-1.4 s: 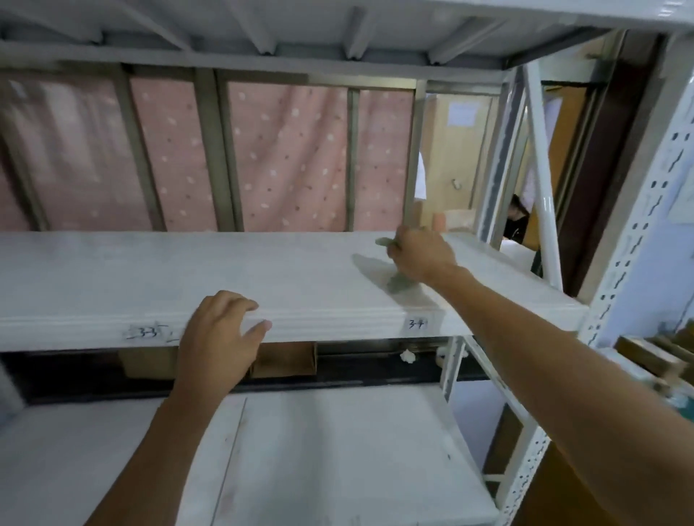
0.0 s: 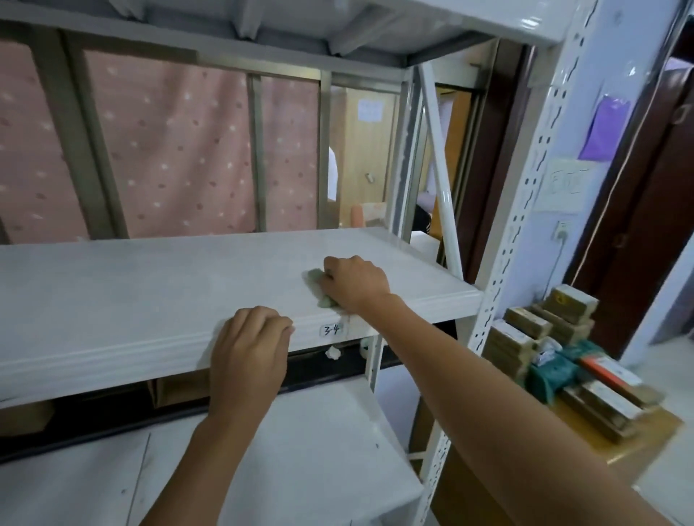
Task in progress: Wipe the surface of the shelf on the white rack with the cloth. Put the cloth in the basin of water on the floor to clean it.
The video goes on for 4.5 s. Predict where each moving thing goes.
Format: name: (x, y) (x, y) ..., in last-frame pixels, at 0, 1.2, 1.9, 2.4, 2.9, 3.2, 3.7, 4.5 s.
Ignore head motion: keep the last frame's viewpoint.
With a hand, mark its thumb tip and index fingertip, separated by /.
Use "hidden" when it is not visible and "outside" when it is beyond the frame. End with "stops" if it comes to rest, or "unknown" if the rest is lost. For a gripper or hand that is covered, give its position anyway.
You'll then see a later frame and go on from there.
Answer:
green cloth: (322, 286) (459, 300) outside outside outside outside outside outside
left hand: (282, 323)/(280, 327) (360, 328)/(357, 330) (678, 440)/(677, 422) outside outside outside outside outside
right hand: (330, 270)/(336, 277) (452, 269)/(457, 280) (686, 447)/outside outside outside outside outside outside

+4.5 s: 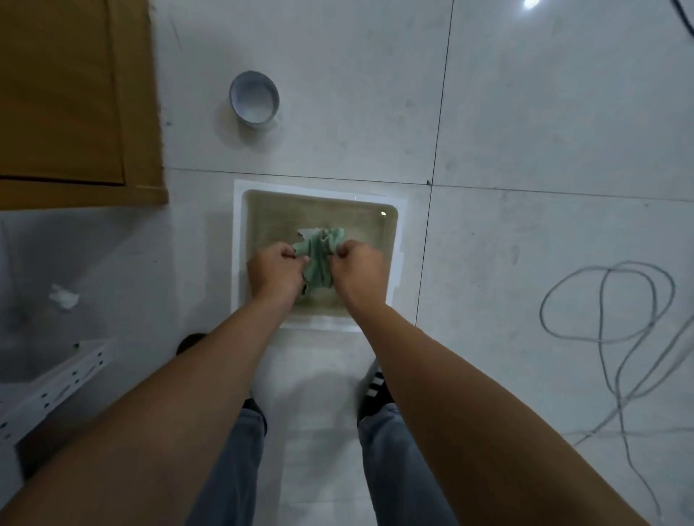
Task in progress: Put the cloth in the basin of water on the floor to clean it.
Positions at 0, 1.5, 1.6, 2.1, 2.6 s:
left hand: (308, 258)/(303, 261) (300, 270)/(313, 242) (300, 267)/(312, 241) (295, 269)/(305, 248) (304, 282)/(296, 265)
right hand: (337, 254)/(336, 261) (322, 284)/(314, 262) (324, 283)/(316, 261) (319, 288)/(314, 271) (323, 277)/(333, 257)

